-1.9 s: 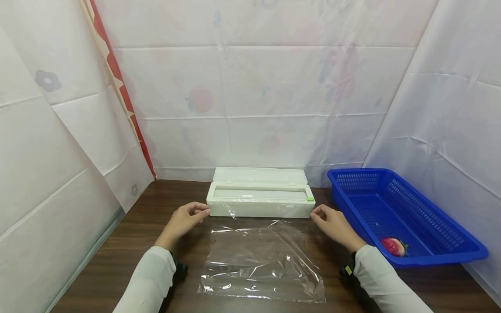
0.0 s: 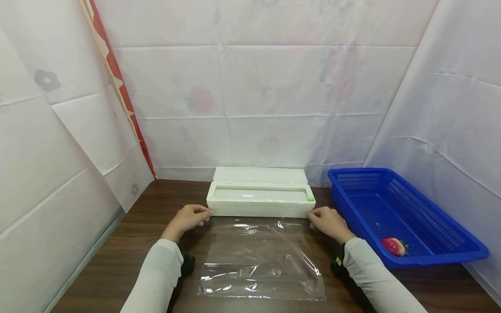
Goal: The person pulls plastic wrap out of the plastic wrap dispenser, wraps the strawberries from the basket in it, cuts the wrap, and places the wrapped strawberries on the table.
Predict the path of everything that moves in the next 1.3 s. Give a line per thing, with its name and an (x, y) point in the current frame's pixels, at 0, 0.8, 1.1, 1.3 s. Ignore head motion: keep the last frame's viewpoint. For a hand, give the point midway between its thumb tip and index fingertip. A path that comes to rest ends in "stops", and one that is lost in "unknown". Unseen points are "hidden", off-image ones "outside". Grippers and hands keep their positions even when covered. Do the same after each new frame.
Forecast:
right hand: (302, 218) (309, 206) (316, 198) (324, 194)

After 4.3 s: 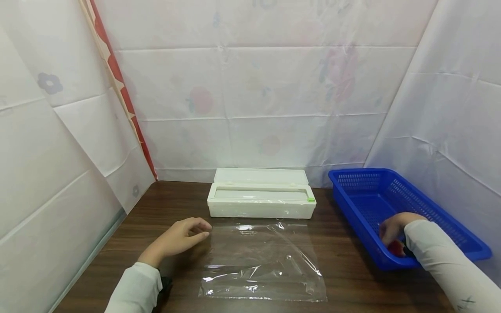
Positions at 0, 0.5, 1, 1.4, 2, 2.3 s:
red strawberry: hidden hidden hidden (375, 211) (368, 199) (364, 195)

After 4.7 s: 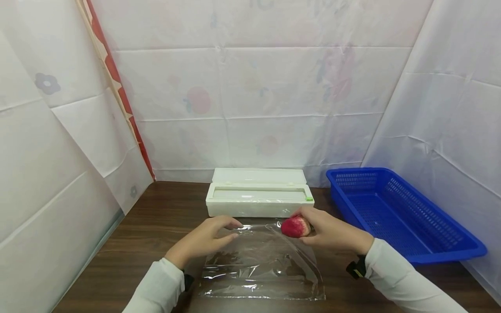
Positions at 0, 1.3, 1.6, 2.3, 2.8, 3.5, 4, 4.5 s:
red strawberry: hidden (272, 238) (269, 239) (266, 246) (263, 255) (261, 269) (261, 273) (262, 273)

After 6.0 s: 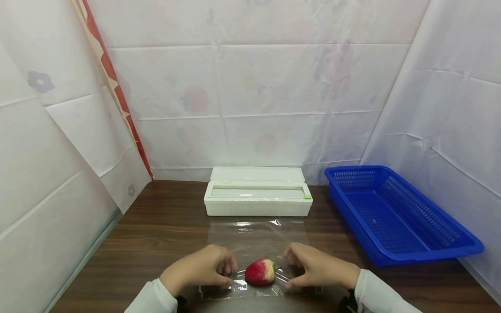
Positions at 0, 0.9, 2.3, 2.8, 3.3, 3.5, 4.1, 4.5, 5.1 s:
clear plastic wrap sheet: (258, 255) (258, 255) (258, 251) (259, 248) (258, 243) (258, 242) (259, 238) stops
red strawberry: (260, 272) (260, 272) (259, 273) (260, 269) (259, 263) (259, 261) (260, 252) stops
left hand: (226, 280) (225, 297) (237, 275) (237, 267) (235, 261) (235, 259) (235, 247) (234, 248) (242, 245)
right hand: (279, 275) (291, 299) (278, 272) (277, 267) (275, 257) (275, 255) (275, 245) (273, 246) (271, 247)

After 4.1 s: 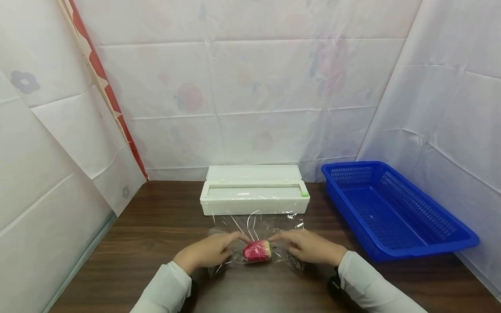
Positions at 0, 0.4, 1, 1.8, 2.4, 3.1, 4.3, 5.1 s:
clear plastic wrap sheet: (256, 240) (256, 240) (255, 239) (260, 237) (258, 234) (257, 232) (253, 230) (252, 228)
red strawberry: (258, 252) (258, 252) (255, 253) (257, 251) (257, 251) (257, 247) (253, 241) (253, 238)
left hand: (232, 248) (231, 249) (239, 245) (250, 252) (252, 250) (249, 247) (232, 247) (240, 236)
right hand: (273, 245) (271, 245) (269, 247) (279, 234) (255, 254) (249, 250) (247, 240) (246, 233)

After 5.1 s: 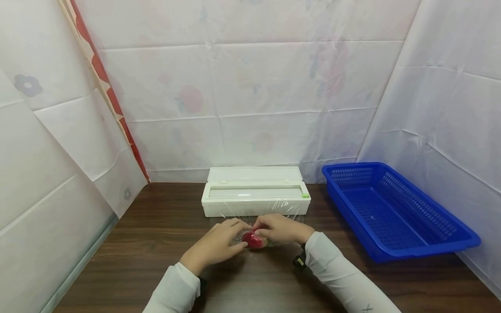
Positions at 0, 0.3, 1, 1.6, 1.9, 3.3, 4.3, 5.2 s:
red strawberry: (254, 239) (255, 238) (255, 235) (255, 230) (255, 230) stops
left hand: (241, 237) (244, 240) (245, 237) (245, 234) (245, 234) (242, 232) (195, 193) (198, 197)
right hand: (248, 234) (248, 232) (250, 226) stops

